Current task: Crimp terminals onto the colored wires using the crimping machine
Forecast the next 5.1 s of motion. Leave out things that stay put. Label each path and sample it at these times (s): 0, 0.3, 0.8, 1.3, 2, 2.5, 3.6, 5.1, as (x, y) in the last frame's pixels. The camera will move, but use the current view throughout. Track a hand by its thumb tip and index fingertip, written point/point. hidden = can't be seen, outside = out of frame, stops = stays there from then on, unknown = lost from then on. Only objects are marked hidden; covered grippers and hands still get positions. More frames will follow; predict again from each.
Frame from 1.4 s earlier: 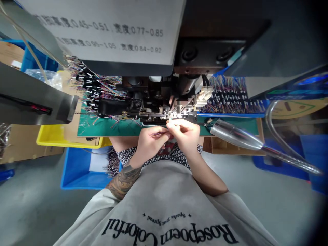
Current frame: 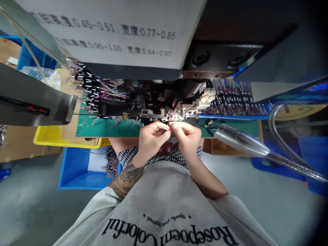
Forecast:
right hand: (174, 124)/(170, 125) (176, 120)/(172, 129) (174, 119)/(171, 128) (174, 120)/(172, 132) (174, 121)/(173, 134) (171, 123)/(168, 131) (175, 121)/(173, 132) (171, 124)/(168, 128)

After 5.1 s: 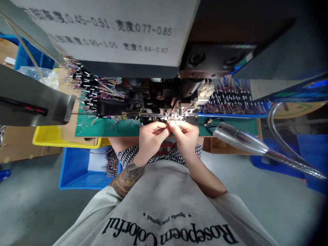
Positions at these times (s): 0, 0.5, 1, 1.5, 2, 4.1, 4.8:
left hand: (172, 128)/(170, 129) (171, 127)/(169, 129) (171, 125)/(169, 128) (174, 128)/(172, 129) (169, 127)/(167, 130) (106, 113)/(103, 108) (105, 124)/(104, 120)
right hand: (170, 123)/(167, 127) (175, 119)/(171, 127) (174, 117)/(172, 129) (174, 119)/(171, 130) (173, 117)/(173, 130) (251, 108)/(253, 110) unknown

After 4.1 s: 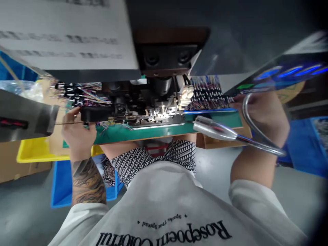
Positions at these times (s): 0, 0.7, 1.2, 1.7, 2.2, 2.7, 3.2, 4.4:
short black cable with colored wires: hidden (96, 128) (92, 145) (157, 130) (156, 127) (155, 125) (155, 123) (158, 124)
left hand: (95, 121)/(91, 116) (94, 132)/(93, 127) (92, 146)/(89, 144) (158, 139)/(157, 139) (159, 135)/(158, 133) (159, 130)/(157, 130) (158, 127)/(157, 128) (162, 129)/(160, 128)

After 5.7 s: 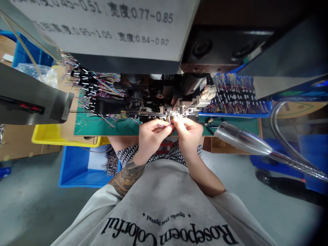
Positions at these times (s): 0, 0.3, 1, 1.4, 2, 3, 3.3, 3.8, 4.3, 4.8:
short black cable with colored wires: (170, 122) (168, 121) (168, 121) (170, 122) (170, 121) (171, 122) (171, 121) (171, 122) (169, 121) (172, 128)
left hand: (173, 127)/(170, 127) (172, 126)/(170, 126) (172, 124)/(170, 126) (173, 127)/(172, 127) (175, 127)/(173, 127) (175, 128)/(173, 128) (173, 126)/(172, 127) (176, 129)/(172, 128) (175, 129)/(171, 127) (177, 137)/(176, 135)
right hand: (175, 119)/(171, 125) (172, 120)/(168, 123) (175, 118)/(172, 124) (175, 119)/(172, 125) (174, 120)/(170, 125) (175, 119)/(173, 125) (175, 118)/(174, 128) (173, 118)/(172, 128) (172, 120)/(170, 124) (173, 128)/(171, 127)

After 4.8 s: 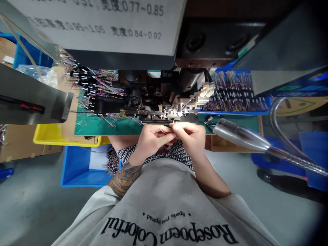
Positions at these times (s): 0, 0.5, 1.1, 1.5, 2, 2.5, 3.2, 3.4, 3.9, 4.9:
short black cable with colored wires: (171, 126) (172, 128) (172, 128) (173, 127) (173, 128) (173, 129) (173, 128) (172, 128) (204, 125) hidden
left hand: (176, 135)/(175, 134) (176, 135)/(174, 135) (178, 134)/(175, 133) (178, 134)/(175, 133) (177, 134)/(175, 134) (178, 134)/(175, 134) (180, 134)/(175, 134) (177, 133)/(173, 133) (132, 127)/(132, 126) (99, 123)/(95, 119)
right hand: (173, 126)/(170, 125) (174, 128)/(172, 127) (175, 126)/(172, 127) (176, 126)/(172, 128) (174, 127)/(173, 127) (175, 126)/(174, 128) (175, 125)/(174, 128) (174, 126)/(173, 126) (221, 149)/(220, 144) (240, 95)/(242, 91)

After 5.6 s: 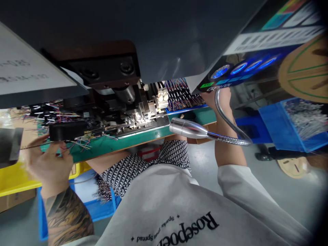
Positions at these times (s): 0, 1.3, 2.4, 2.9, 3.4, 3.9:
short black cable with colored wires: (74, 144) (103, 166) (138, 132) (137, 131) (139, 130) (136, 129)
left hand: (68, 148)/(65, 144) (101, 164)/(99, 162) (144, 147)/(147, 135) (143, 138)/(141, 137) (144, 135)/(141, 136) (142, 134)/(140, 136)
right hand: (201, 91)/(208, 87) (181, 124)/(185, 122) (137, 130)/(137, 131) (135, 135)/(135, 132) (141, 126)/(139, 132) (138, 130)/(137, 132)

